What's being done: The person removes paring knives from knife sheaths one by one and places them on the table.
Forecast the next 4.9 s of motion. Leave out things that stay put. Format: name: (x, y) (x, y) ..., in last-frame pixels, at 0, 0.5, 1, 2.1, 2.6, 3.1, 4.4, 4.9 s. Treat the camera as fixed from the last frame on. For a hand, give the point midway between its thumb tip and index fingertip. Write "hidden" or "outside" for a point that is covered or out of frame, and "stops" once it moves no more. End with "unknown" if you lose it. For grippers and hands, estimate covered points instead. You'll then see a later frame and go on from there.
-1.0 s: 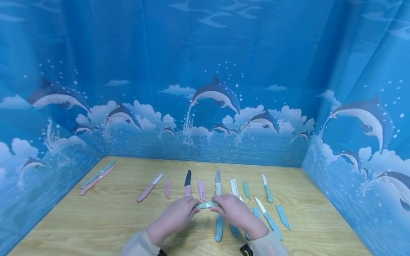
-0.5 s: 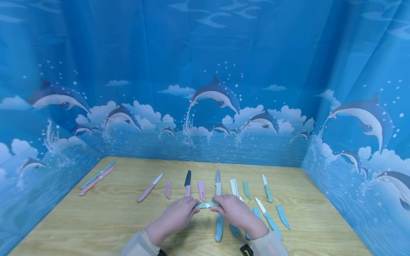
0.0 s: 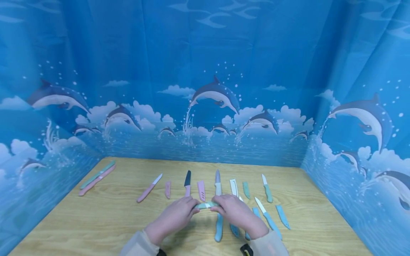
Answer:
mint green paring knife: (202, 206) (202, 206) (201, 206) (201, 206) (200, 205) (200, 205) (198, 204) (190, 204)
mint green knife sheath: (217, 204) (216, 204) (217, 204) (217, 203) (218, 203) (219, 203) (223, 201) (224, 197)
left hand: (198, 210) (198, 210) (198, 211) (197, 210) (197, 210) (197, 211) (195, 209) (189, 208)
right hand: (210, 209) (211, 209) (211, 209) (215, 209) (215, 208) (216, 208) (220, 205) (224, 197)

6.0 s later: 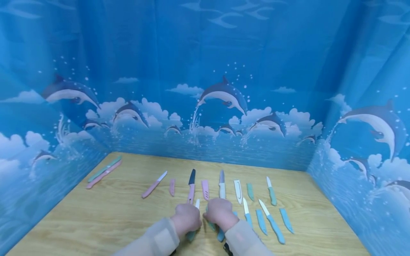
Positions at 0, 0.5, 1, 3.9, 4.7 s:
pink paring knife: (102, 176) (102, 176) (102, 176) hidden (173, 182)
pink knife sheath: (115, 166) (115, 166) (115, 166) hidden (189, 176)
right hand: (208, 218) (208, 218) (208, 219) (207, 192) (197, 191)

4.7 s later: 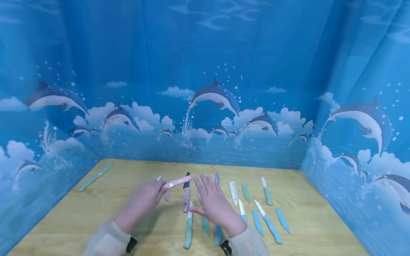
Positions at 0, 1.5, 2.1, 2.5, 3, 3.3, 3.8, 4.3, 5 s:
pink paring knife: (166, 186) (182, 207) stops
pink knife sheath: (183, 180) (193, 207) stops
left hand: (166, 190) (182, 210) stops
right hand: (191, 194) (187, 208) stops

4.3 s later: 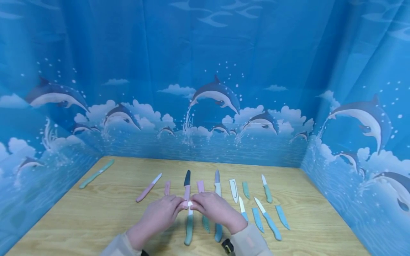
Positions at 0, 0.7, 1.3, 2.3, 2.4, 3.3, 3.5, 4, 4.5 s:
pink knife sheath: (195, 203) (196, 203) (196, 203) (198, 201) (198, 201) (200, 199) stops
right hand: (188, 206) (189, 207) (191, 206) (193, 204) (194, 204) (195, 203) stops

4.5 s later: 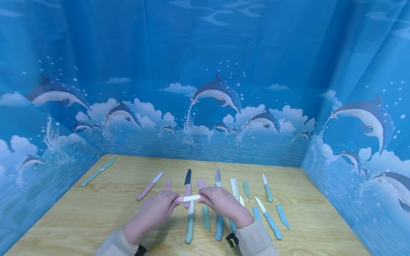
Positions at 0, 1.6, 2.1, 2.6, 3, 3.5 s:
pink paring knife: (180, 199) (155, 213) (157, 216) (158, 216) stops
pink knife sheath: (202, 197) (176, 205) (176, 213) (176, 220) (175, 227) (176, 227)
left hand: (181, 201) (154, 221) (155, 221) unknown
right hand: (198, 200) (178, 211) (172, 218) (174, 222) stops

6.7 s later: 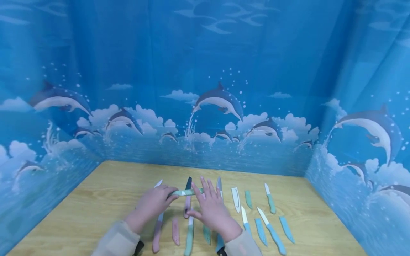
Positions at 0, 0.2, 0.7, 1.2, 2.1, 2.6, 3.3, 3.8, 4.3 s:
mint green paring knife: (180, 193) (184, 195) (187, 199) stops
mint green knife sheath: (196, 191) (200, 195) (198, 199) (202, 201) (203, 202) (204, 202) (205, 201) stops
left hand: (177, 195) (183, 197) (188, 200) stops
right hand: (188, 198) (189, 199) (192, 202) (195, 203) (197, 206) stops

